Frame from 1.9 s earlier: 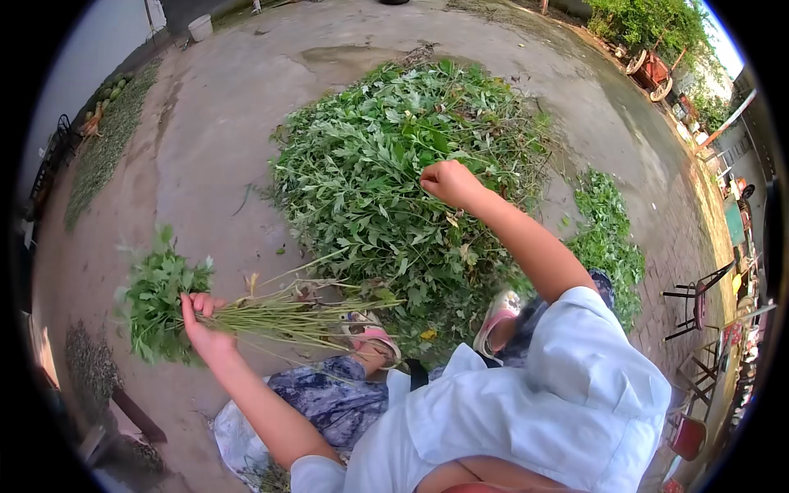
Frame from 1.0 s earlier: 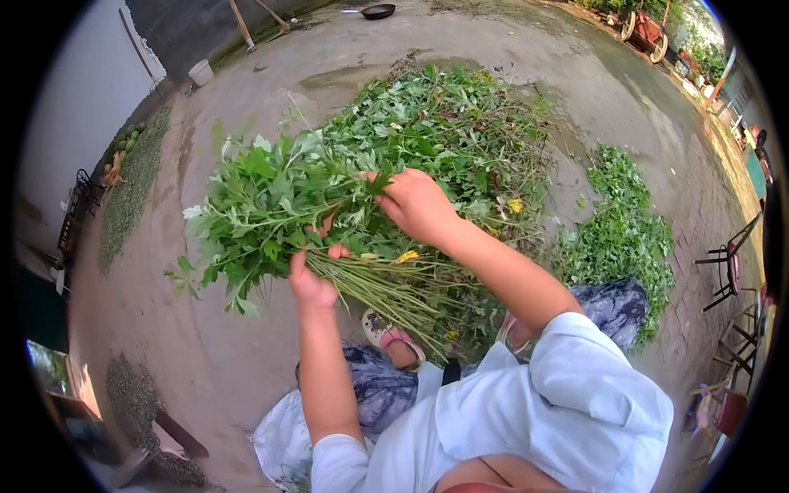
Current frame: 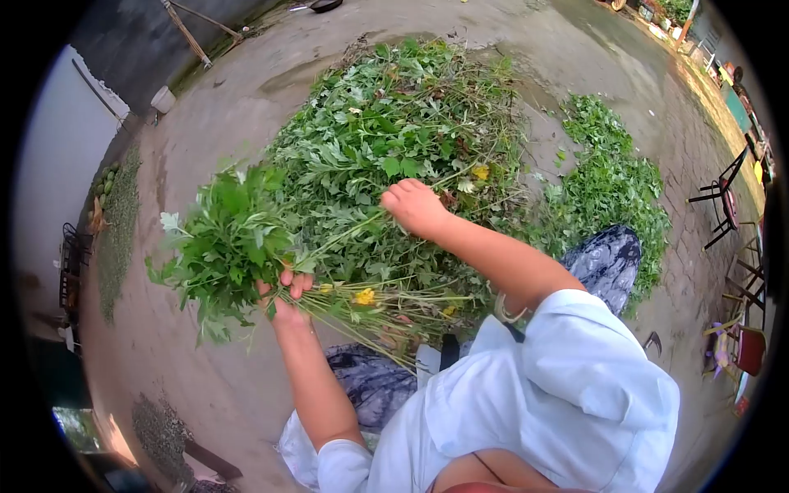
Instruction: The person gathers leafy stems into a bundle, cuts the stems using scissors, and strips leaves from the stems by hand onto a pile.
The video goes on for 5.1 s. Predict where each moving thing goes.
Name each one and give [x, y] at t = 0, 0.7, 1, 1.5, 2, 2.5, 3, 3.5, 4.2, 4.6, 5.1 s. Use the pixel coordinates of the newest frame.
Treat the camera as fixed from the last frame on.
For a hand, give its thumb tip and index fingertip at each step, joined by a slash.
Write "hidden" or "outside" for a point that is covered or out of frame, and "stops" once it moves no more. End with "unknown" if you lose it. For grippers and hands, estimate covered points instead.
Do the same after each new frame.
bundle of leafy green stems: [259, 261] [268, 248] [267, 249] [277, 241] [253, 261] [236, 292] [246, 280] [244, 269] [249, 259] [278, 244] [277, 253]
long leafy stem: [339, 237] [298, 201] [327, 246] [381, 243] [363, 281] hidden hidden hidden hidden hidden hidden
stem with silvery green leaves: hidden hidden hidden hidden hidden [358, 189] [299, 173] [293, 236] [361, 202] [363, 205] [371, 215]
left hand: [260, 264]/[279, 262] [285, 241]/[289, 229] [290, 240]/[296, 225] [295, 244]/[306, 234] [254, 260]/[264, 260] [234, 290]/[242, 302] [240, 271]/[254, 265] [247, 264]/[265, 257] [261, 264]/[273, 267] [285, 249]/[297, 243] [272, 254]/[281, 254]
right hand: [396, 207]/[392, 201] [335, 199]/[324, 171] [343, 263]/[309, 238] [324, 250]/[339, 248] [399, 288]/[393, 282] [390, 210]/[387, 204] [332, 164]/[319, 158] [329, 251]/[329, 243] [323, 233]/[311, 214] [351, 242]/[351, 233] [464, 175]/[452, 160]

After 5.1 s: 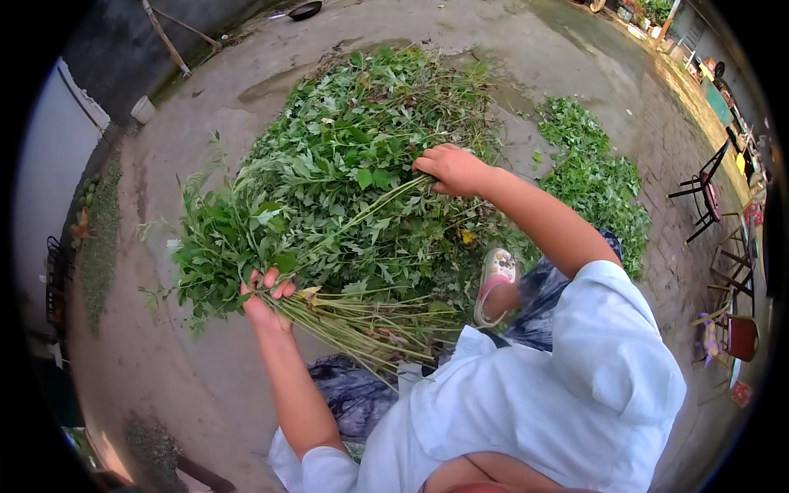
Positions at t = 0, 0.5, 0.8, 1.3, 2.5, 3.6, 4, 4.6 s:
bundle of leafy green stems: [253, 269] [257, 262] [246, 258] [247, 259] [244, 262] [237, 266] [232, 285] [234, 293]
stem with silvery green leaves: [343, 228] [341, 234] [314, 250] [305, 251] [294, 267] hidden hidden hidden
stem with broad green leaves: hidden hidden hidden hidden hidden [333, 81] [346, 145] [351, 158]
left hand: [248, 270]/[256, 269] [244, 265]/[250, 269] [243, 263]/[250, 276] [253, 260]/[258, 266] [265, 264]/[275, 252] [244, 259]/[254, 261] [232, 281]/[243, 277] [233, 287]/[244, 285]
right hand: [435, 184]/[423, 169] [529, 149]/[527, 138] [370, 255]/[334, 207] [322, 257]/[318, 251] [305, 289]/[274, 277] [367, 99]/[358, 82] [376, 221]/[377, 217] [358, 195]/[355, 185]

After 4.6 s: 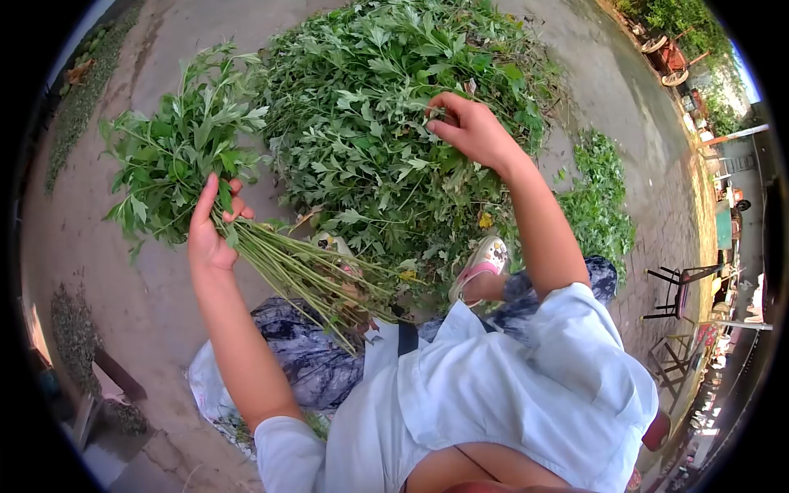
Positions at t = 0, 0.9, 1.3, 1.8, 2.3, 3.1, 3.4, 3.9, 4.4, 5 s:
bundle of leafy green stems: [212, 185] [230, 175] [273, 158] [248, 165] [269, 154] [216, 170] [188, 208] [201, 207] [198, 205] [224, 163]
stem with broad green leaves: [425, 80] [368, 109] [342, 134] [370, 164] [345, 186] [303, 218] hidden hidden hidden hidden
left hand: [213, 177]/[229, 178] [251, 172]/[264, 157] [293, 179]/[326, 162] [260, 171]/[270, 169] [269, 162]/[287, 169] [228, 174]/[244, 182] [185, 227]/[197, 227] [208, 200]/[214, 206] [205, 207]/[213, 212] [230, 175]/[238, 179]
right hand: [434, 125]/[433, 112] [398, 157]/[371, 145] [329, 198]/[321, 193] [493, 168]/[492, 161] [413, 186]/[397, 144] [348, 151]/[334, 157] [412, 228]/[409, 215] [563, 72]/[540, 62] [296, 184]/[295, 187] [467, 131]/[469, 122]

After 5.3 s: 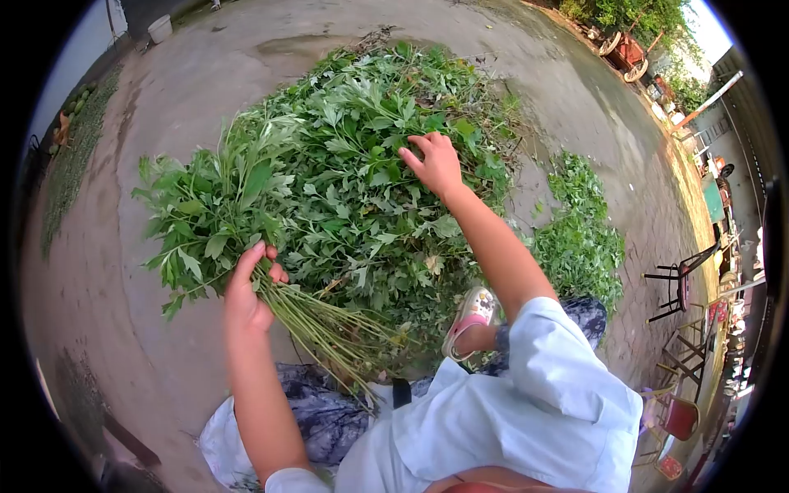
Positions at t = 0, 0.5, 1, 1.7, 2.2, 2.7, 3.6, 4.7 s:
bundle of leafy green stems: [240, 234] [233, 240] [228, 251] [254, 214] [246, 208] [262, 205] [278, 192] [281, 208]
stem with broad lobed leaves: hidden hidden [387, 130] [365, 124] [347, 127] [356, 142] [323, 190] [401, 229]
left hand: [257, 244]/[264, 249] [256, 236]/[261, 243] [251, 240]/[259, 247] [276, 216]/[282, 224] [271, 215]/[277, 220] [288, 208]/[296, 211] [290, 209]/[317, 197] [271, 225]/[298, 236]
right hand: [404, 152]/[413, 141] [394, 80]/[377, 78] [246, 251]/[247, 244] [388, 142]/[395, 145] [368, 147]/[369, 136] [398, 144]/[393, 139] [357, 217]/[353, 204] [413, 246]/[406, 229]

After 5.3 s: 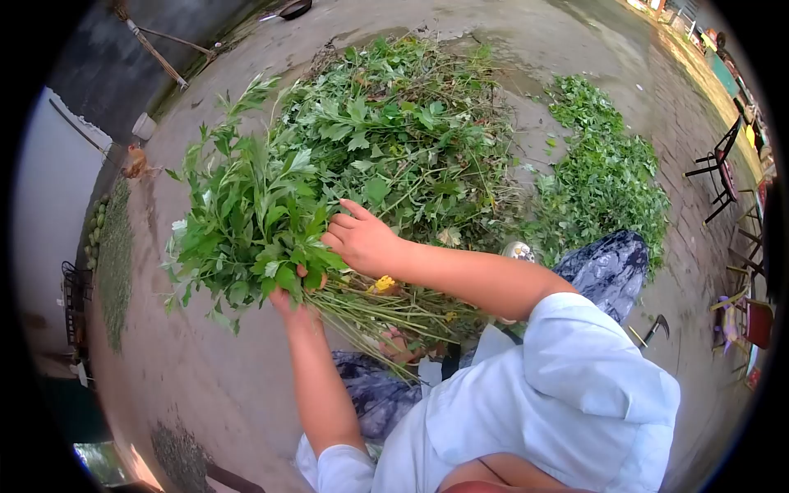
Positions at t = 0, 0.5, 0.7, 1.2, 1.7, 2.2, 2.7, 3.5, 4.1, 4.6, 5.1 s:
bundle of leafy green stems: [271, 246] [285, 247] [272, 247] [266, 253] [274, 252] [267, 246] [262, 261] [273, 240] [259, 254] [234, 291] [223, 313]
stem with broad lobed leaves: [339, 234] [364, 226] [359, 227] [355, 232] [340, 251] [310, 244] [315, 181] [320, 253] hidden hidden hidden
left hand: [266, 265]/[289, 263] [287, 258]/[305, 259] [268, 259]/[283, 255] [260, 264]/[274, 262] [268, 262]/[287, 263] [273, 258]/[285, 259] [279, 249]/[287, 242] [292, 247]/[301, 244] [273, 273]/[278, 274] [250, 308]/[258, 313] [247, 337]/[255, 341]
right hand: [342, 247]/[331, 234] [425, 186]/[421, 178] [435, 193]/[430, 181] [454, 153]/[445, 146] [343, 203]/[354, 214] [382, 246]/[358, 204] [335, 207]/[330, 210] [339, 271]/[324, 237] [390, 232]/[396, 234] [468, 171]/[476, 175] [351, 304]/[374, 290]

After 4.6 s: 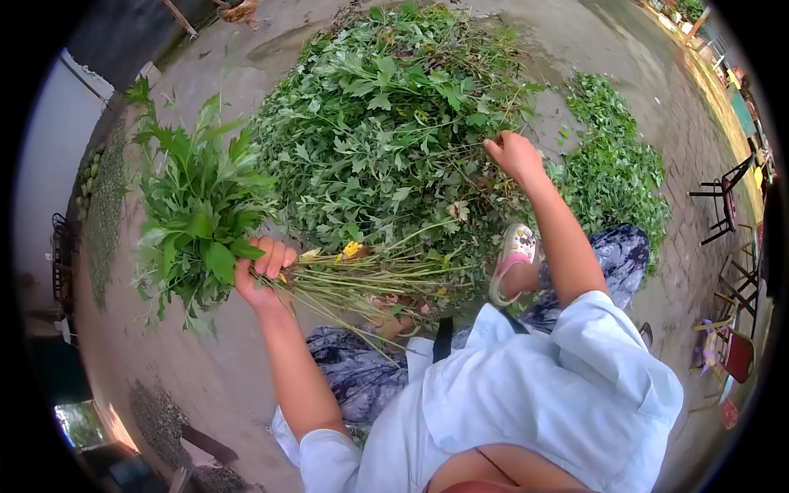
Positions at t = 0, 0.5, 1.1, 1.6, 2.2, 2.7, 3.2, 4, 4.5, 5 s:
bundle of leafy green stems: [228, 234] [213, 259] [206, 270] [207, 268] [197, 274] [235, 242] [251, 206] [255, 200] [256, 202] [252, 208]
small green leafy sprig: [496, 126] [490, 128] [483, 130] [374, 250] [483, 147] hidden hidden hidden hidden hidden
thin leafy stem: hidden hidden hidden hidden hidden hidden [407, 87] [404, 94] [372, 121] [364, 114]
left hand: [245, 255]/[253, 262] [238, 288]/[246, 293] [228, 297]/[234, 302] [229, 295]/[235, 299] [212, 297]/[217, 302] [237, 257]/[244, 250] [256, 220]/[262, 226] [267, 203]/[271, 212] stops
right hand: [490, 141]/[497, 146] [357, 260]/[379, 249] [471, 147]/[468, 154] [392, 270]/[388, 261] [472, 170]/[469, 174] [459, 156]/[465, 154] [432, 93]/[432, 81] [437, 84]/[435, 91] [408, 149]/[428, 148] [364, 140]/[379, 130]

